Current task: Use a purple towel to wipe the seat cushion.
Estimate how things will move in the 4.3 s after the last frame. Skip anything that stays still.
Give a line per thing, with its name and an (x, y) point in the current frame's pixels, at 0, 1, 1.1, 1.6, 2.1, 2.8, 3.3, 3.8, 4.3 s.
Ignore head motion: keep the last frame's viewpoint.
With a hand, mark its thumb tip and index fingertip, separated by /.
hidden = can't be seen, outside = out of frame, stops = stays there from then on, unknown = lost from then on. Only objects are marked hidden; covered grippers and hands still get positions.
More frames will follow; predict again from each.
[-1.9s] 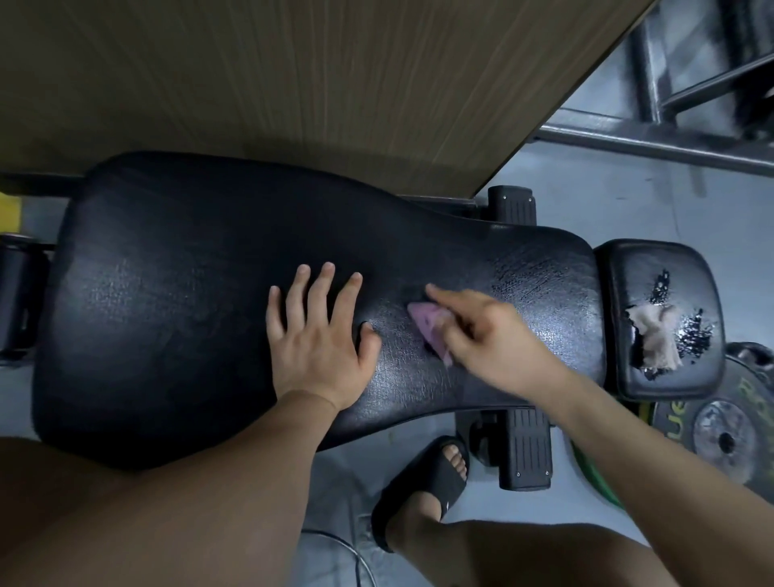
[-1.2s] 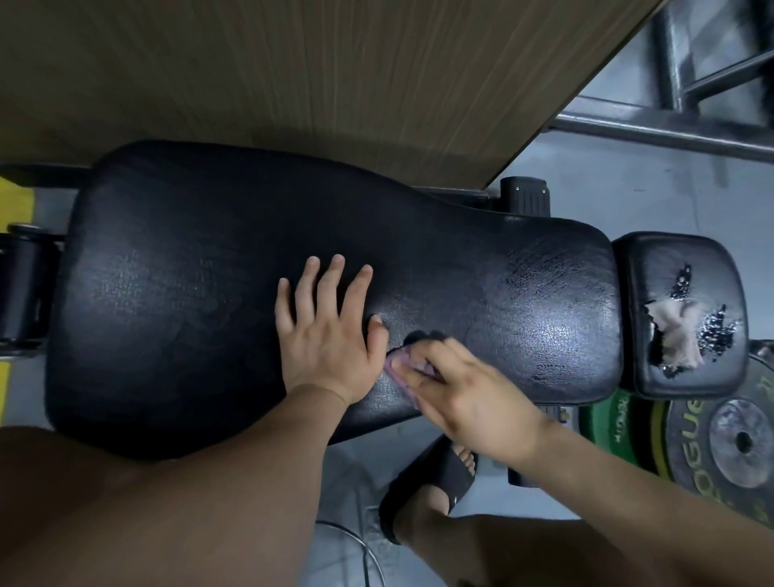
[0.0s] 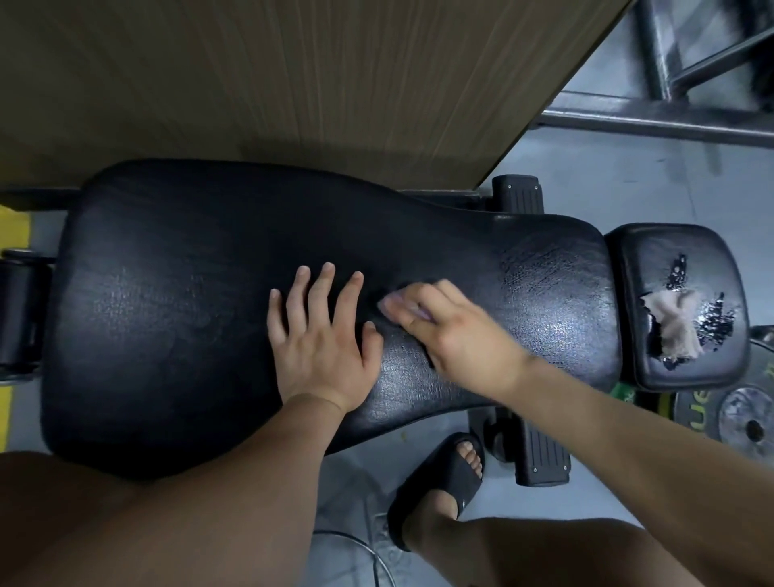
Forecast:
purple towel: (397, 306) hidden hidden hidden (532, 217) (489, 248) (456, 280) (437, 310) (481, 294)
right hand: (424, 323)/(388, 297) (552, 239)/(539, 215) (524, 239)/(517, 216) (534, 244)/(521, 221) (538, 257)/(528, 230) (500, 281)/(486, 248) (477, 310)/(452, 274) (471, 343)/(439, 303) (497, 330)/(480, 288)

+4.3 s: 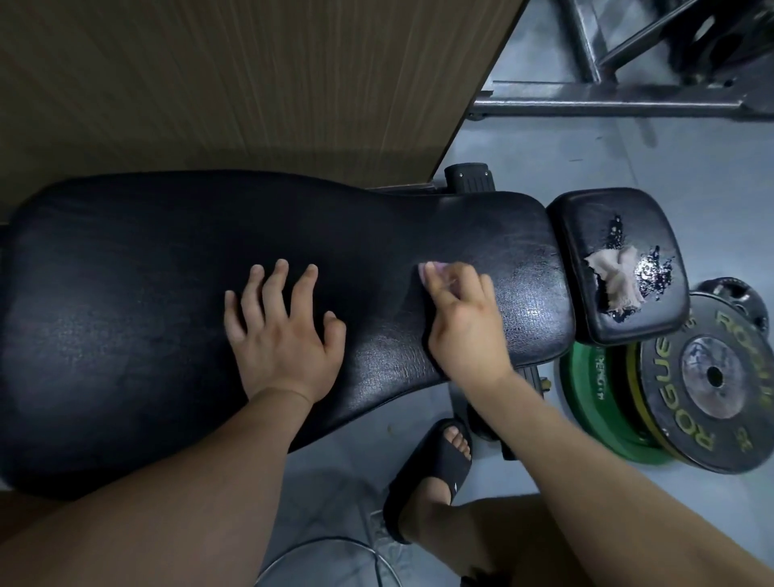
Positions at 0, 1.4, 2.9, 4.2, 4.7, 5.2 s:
purple towel: (433, 271) (511, 335) (556, 271) (498, 292) (500, 319) (487, 295)
left hand: (325, 312)/(303, 269) (325, 314)/(303, 271) (450, 331)/(436, 276) (435, 324)/(426, 264) (443, 339)/(432, 271) (448, 353)/(437, 273)
right hand: (452, 304)/(433, 266) (523, 364)/(509, 328) (559, 299)/(552, 265) (527, 314)/(497, 283) (528, 331)/(495, 308) (519, 305)/(488, 284)

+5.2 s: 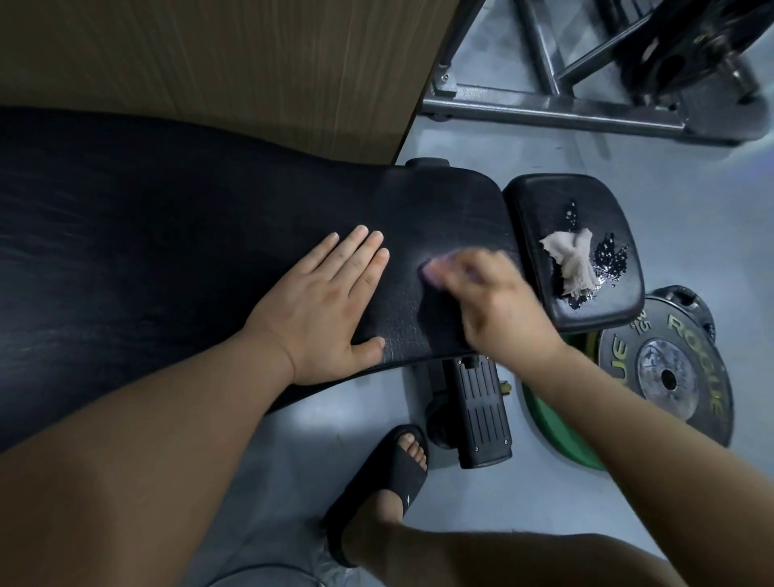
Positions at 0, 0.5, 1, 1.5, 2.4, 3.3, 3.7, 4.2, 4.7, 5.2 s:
purple towel: (434, 271) (448, 242) (436, 320) (474, 364) (510, 356) (325, 416) (297, 429) (310, 412) (214, 461) (262, 422)
left hand: (387, 333)/(379, 244) (386, 328)/(379, 242) (380, 316)/(379, 241) (380, 317)/(384, 246) (380, 315)/(385, 246) (243, 405)/(277, 342) (206, 416)/(248, 347) (197, 414)/(247, 342) stops
right hand: (468, 282)/(435, 259) (475, 260)/(444, 232) (451, 352)/(435, 306) (459, 364)/(465, 362) (510, 356)/(510, 362) (333, 420)/(335, 424) (311, 430)/(304, 442) (311, 409)/(313, 419) (226, 462)/(235, 477) (259, 420)/(262, 426)

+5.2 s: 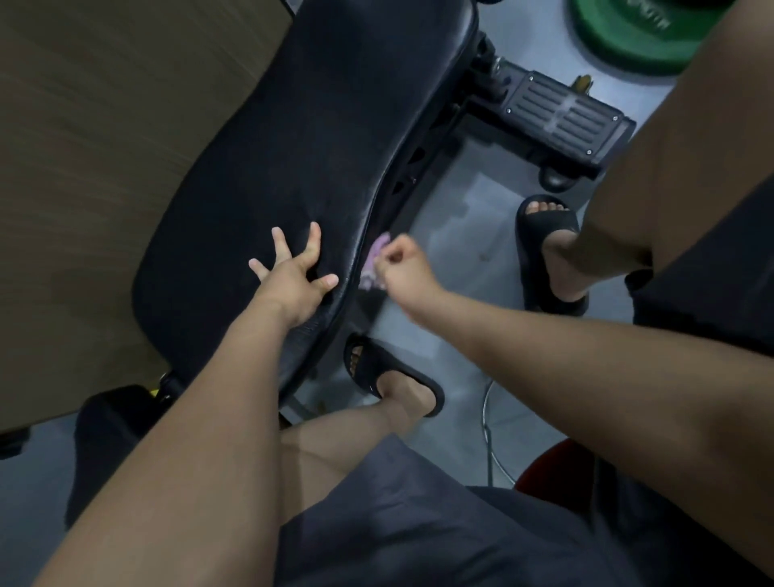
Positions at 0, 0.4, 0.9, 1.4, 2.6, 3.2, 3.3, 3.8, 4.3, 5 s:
purple towel: (375, 260) (375, 248) (402, 164) (458, 81) outside (224, 106) (216, 119) (259, 46) outside (318, 129)
left hand: (330, 275)/(315, 223) (330, 275)/(316, 223) (329, 275)/(316, 223) (309, 249)/(312, 217) (287, 170)/(255, 155) (286, 172)/(253, 155) (288, 173)/(254, 155) (286, 174)/(252, 156) stops
right hand: (372, 260)/(378, 262) (383, 248)/(386, 252) (412, 172)/(412, 163) (463, 94)/(472, 76) outside/(298, 5) (227, 97)/(222, 113) (220, 107)/(216, 119) (252, 93)/(260, 110) outside (346, 105)/(328, 140)

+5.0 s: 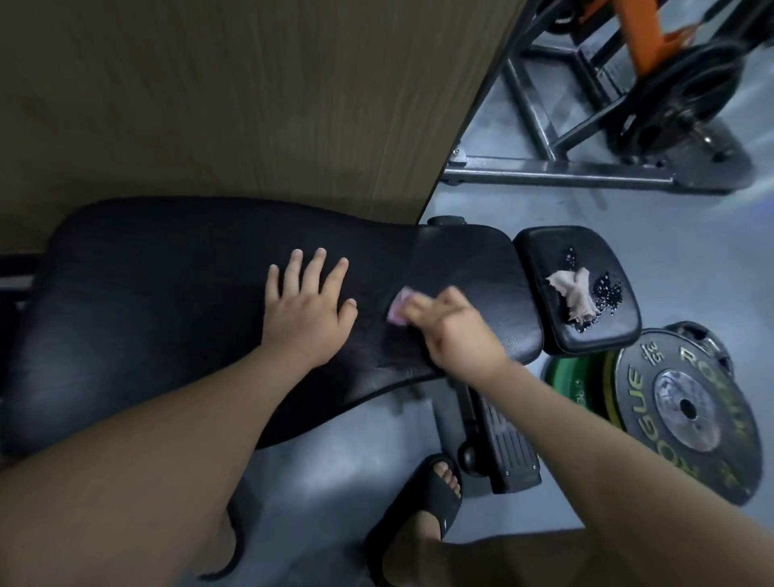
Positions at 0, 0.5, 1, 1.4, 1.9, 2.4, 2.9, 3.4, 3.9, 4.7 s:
purple towel: (402, 306) (367, 376) (419, 344) (370, 377) (373, 365) (427, 338) (348, 340) (447, 325) (346, 295) (243, 298)
left hand: (349, 297)/(340, 257) (282, 364)/(281, 310) (302, 360)/(301, 329) (366, 368)/(351, 364) (316, 348)/(335, 347) (325, 331)/(337, 341) (291, 333)/(290, 307) (258, 342)/(258, 299) (201, 333)/(176, 274) (188, 324)/(166, 261)
right hand: (435, 319)/(401, 319) (393, 393)/(360, 382) (425, 343)/(430, 364) (378, 346)/(367, 356) (405, 356)/(389, 371) (406, 371)/(413, 362) (290, 395)/(312, 345) (431, 346)/(451, 314) (331, 323)/(334, 283) (233, 325)/(225, 284)

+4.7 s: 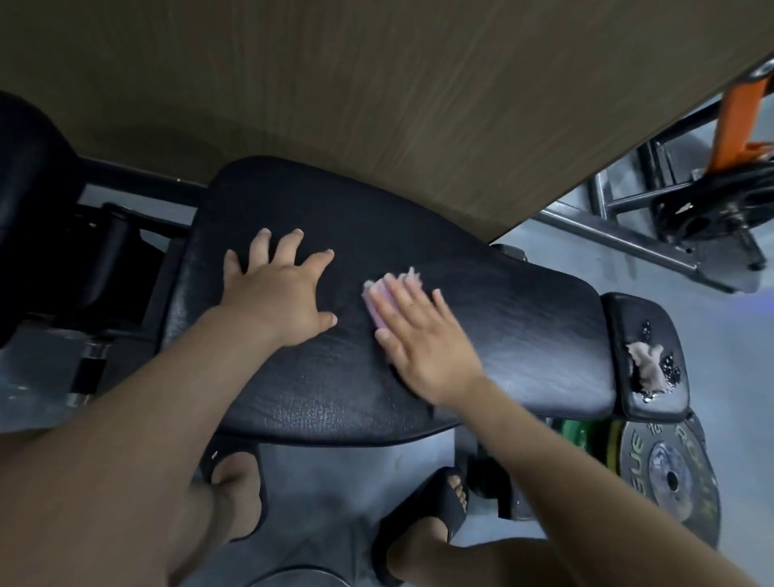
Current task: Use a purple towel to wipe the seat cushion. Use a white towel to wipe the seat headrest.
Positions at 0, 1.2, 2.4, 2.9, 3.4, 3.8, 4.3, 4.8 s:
purple towel: (387, 297) (267, 285) (560, 375) (590, 305) (545, 313) stops
white towel: (648, 366) (648, 366) (648, 366) (648, 366) (648, 366) (648, 366) (642, 353) (667, 385)
left hand: (341, 310)/(328, 241) (175, 323)/(162, 254) (458, 370)/(447, 330) (467, 386)/(479, 327) (590, 400)/(569, 358) (666, 397)/(649, 367) (621, 351)/(608, 326) (613, 358)/(608, 323)
right hand: (386, 324)/(381, 281) (263, 327)/(257, 278) (548, 399)/(551, 361) (569, 319)/(575, 292) (623, 378)/(604, 366) (691, 420)/(697, 426) (660, 370)/(663, 355) (680, 392)/(682, 377)

